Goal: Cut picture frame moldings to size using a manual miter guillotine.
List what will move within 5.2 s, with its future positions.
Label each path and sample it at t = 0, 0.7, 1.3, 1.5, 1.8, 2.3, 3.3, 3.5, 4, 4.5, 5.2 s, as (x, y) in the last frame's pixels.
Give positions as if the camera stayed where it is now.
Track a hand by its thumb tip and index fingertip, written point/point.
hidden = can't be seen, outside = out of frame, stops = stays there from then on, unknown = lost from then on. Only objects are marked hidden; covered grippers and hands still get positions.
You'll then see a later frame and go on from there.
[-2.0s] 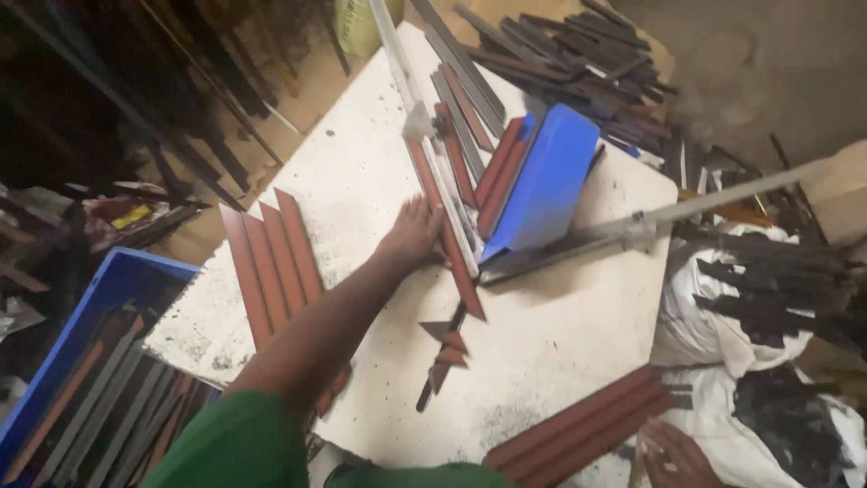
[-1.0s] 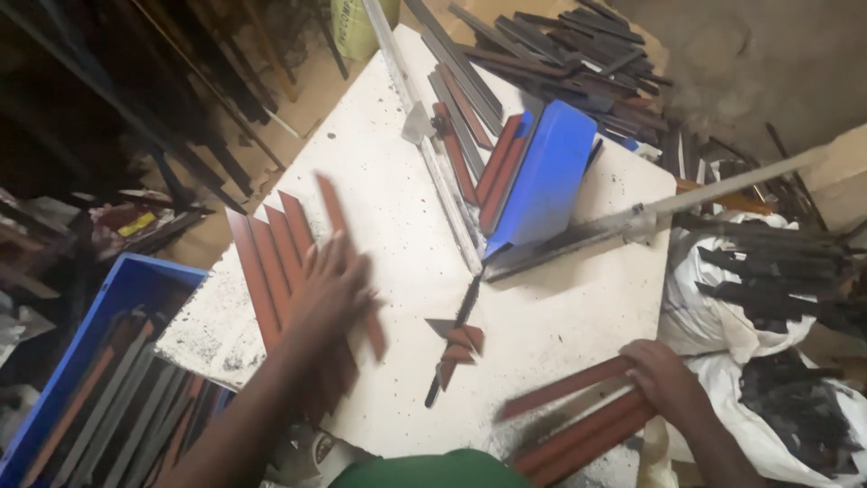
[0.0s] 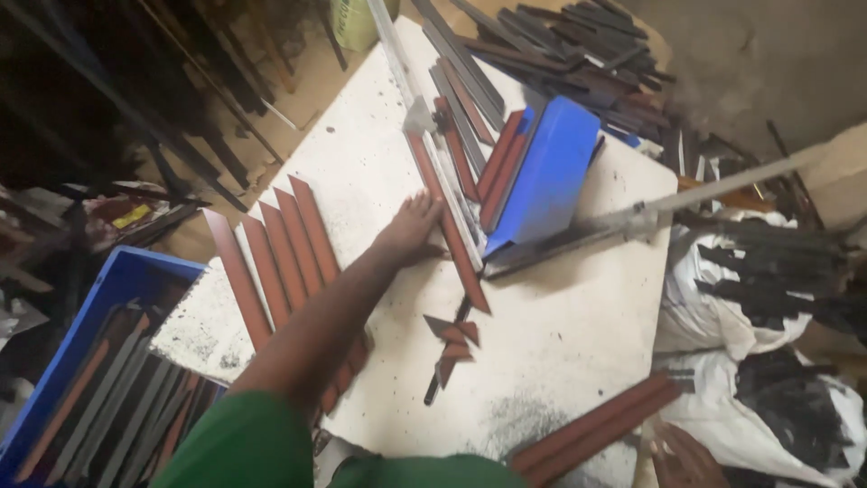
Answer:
short red-brown molding piece: (244, 293) (244, 293) (244, 293) (244, 293) (244, 293) (244, 293) (244, 293) (244, 293) (244, 293) (244, 293) outside
short red-brown molding piece: (448, 225) (442, 211) (312, 251) stops
short red-brown molding piece: (588, 423) (582, 408) (445, 286) (422, 281) (431, 241) (434, 205) (328, 246) stops
short red-brown molding piece: (603, 434) (603, 434) (603, 434) (603, 434) (603, 434) (570, 371) (430, 273) (427, 267) (426, 222) (428, 217) (319, 267)
left hand: (447, 251)/(442, 200) (449, 248)/(439, 188) (406, 307)/(395, 276) (434, 296)/(416, 261) (430, 242)/(427, 212) (438, 229)/(425, 170) (402, 296)/(392, 258) (434, 282)/(421, 247) (428, 248)/(420, 190) (432, 232)/(421, 173) (192, 321)/(157, 302)
right hand: (660, 466)/(661, 454) (618, 393)/(603, 367) (505, 330)/(503, 313) (491, 353)/(487, 334) (600, 404)/(597, 385) (621, 412)/(616, 379) (509, 327)/(511, 311) (508, 353)/(517, 325) (602, 421)/(616, 403) (632, 438)/(654, 417) (393, 315)/(389, 289)

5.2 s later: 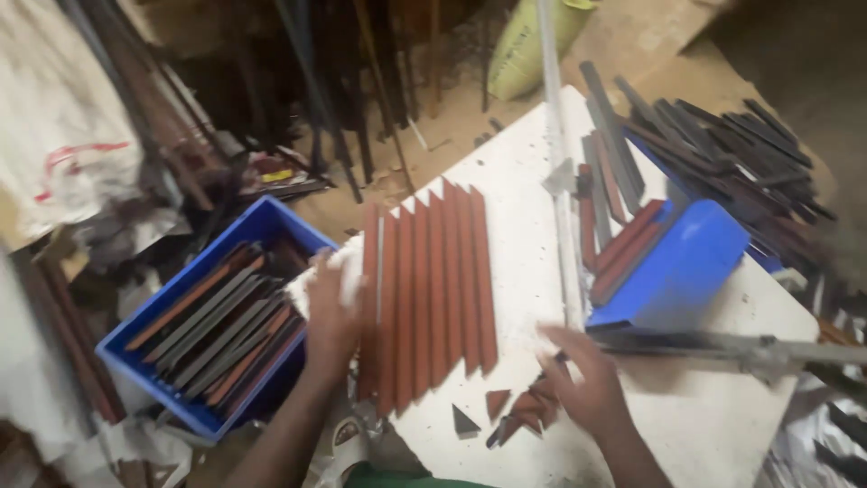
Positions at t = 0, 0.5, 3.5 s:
short red-brown molding piece: (368, 301) (264, 334) hidden
short red-brown molding piece: (387, 312) (273, 333) hidden
short red-brown molding piece: (404, 306) (286, 329) hidden
short red-brown molding piece: (421, 297) (297, 322) hidden
short red-brown molding piece: (438, 289) (308, 311) hidden
short red-brown molding piece: (454, 274) (315, 298) hidden
short red-brown molding piece: (469, 281) (323, 292) hidden
short red-brown molding piece: (485, 281) (314, 292) hidden
left hand: (372, 285)/(351, 258) (263, 307)/(279, 291) outside
right hand: (540, 354)/(542, 327) (289, 315)/(304, 275) (681, 457)/(693, 445)

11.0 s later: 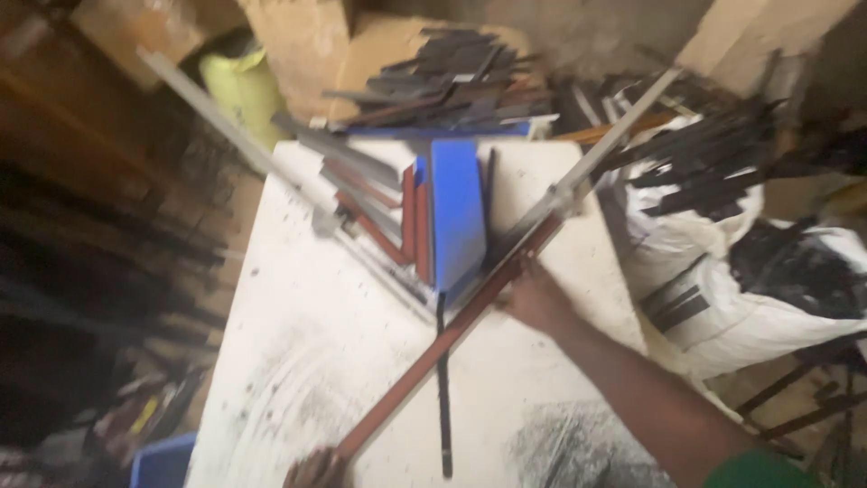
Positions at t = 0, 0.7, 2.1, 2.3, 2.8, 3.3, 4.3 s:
long red-brown molding strip: (433, 352) (390, 382) (427, 358) (417, 371) (400, 379) (395, 429) (430, 351)
short red-brown molding piece: hidden hidden hidden hidden hidden (532, 370) (524, 352)
left hand: (344, 472)/(338, 450) (333, 460)/(346, 421) (296, 486)/(301, 466) (332, 474)/(335, 453) (342, 456)/(346, 433) (393, 444)/(391, 435) (343, 453)/(347, 437)
right hand: (490, 304)/(510, 273) (490, 295)/(516, 261) (486, 315)/(511, 274) (485, 312)/(511, 272) (484, 305)/(510, 284) (476, 415)/(484, 366) (483, 308)/(506, 277)

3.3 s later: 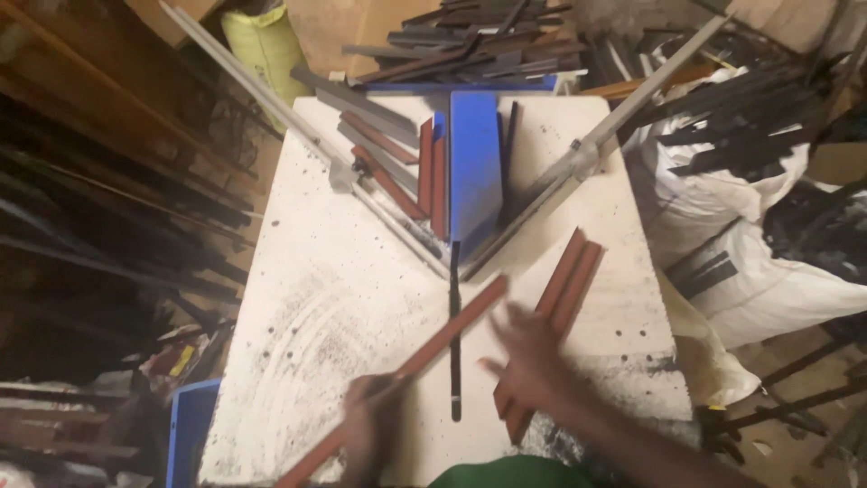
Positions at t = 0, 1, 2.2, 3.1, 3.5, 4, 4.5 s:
long red-brown molding strip: (402, 375) (439, 301) (359, 361) (290, 348) (282, 357) (396, 372) (453, 334)
short red-brown molding piece: (540, 321) (575, 340) stops
short red-brown molding piece: hidden hidden (507, 227) (513, 214) (517, 223) (553, 320) (597, 344)
left hand: (400, 390)/(399, 381) (353, 397)/(356, 382) (326, 421)/(330, 396) (294, 374)/(285, 361) (290, 386)/(276, 375) (383, 430)/(388, 393) (374, 437)/(382, 416)
right hand: (483, 364)/(493, 316) (495, 258)/(521, 226) (495, 260)/(518, 236) (495, 253)/(526, 224) (496, 261)/(519, 238) (479, 359)/(473, 320) (507, 290)/(495, 270)

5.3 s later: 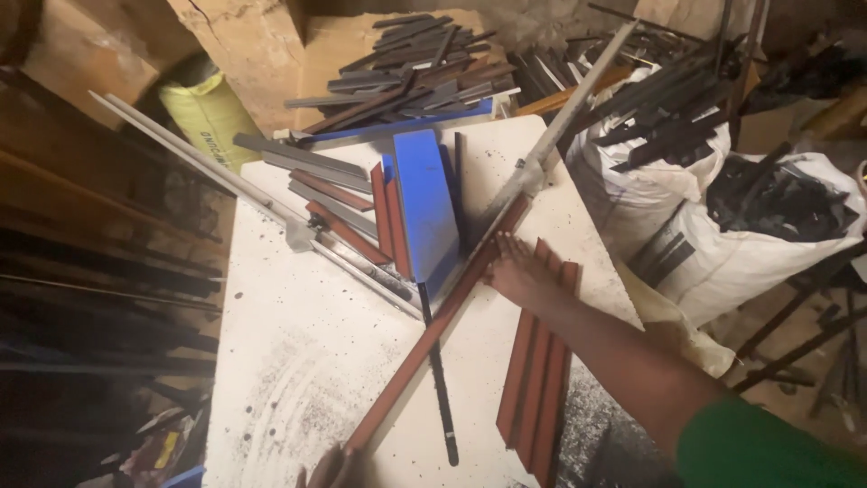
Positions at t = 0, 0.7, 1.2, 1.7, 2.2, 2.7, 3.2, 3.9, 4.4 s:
long red-brown molding strip: (427, 340) (385, 370) (334, 438) (412, 387) (426, 342) (394, 367) (351, 427) (434, 343) (389, 368)
short red-brown molding piece: hidden hidden (504, 323) (536, 353) stops
left hand: (358, 471)/(346, 445) (336, 458)/(347, 414) (338, 463)/(347, 420) (428, 396)/(425, 373) (340, 485)/(336, 450) (340, 443)/(354, 417) (351, 436)/(366, 422) outside/(355, 443) (341, 440)/(351, 411)
right hand: (484, 281)/(502, 266) (475, 281)/(507, 243) (495, 337)/(497, 294) (460, 365)/(466, 320) (475, 304)/(498, 250) (473, 286)/(504, 240) (506, 359)/(511, 316) (488, 293)/(495, 255) (470, 288)/(499, 253)

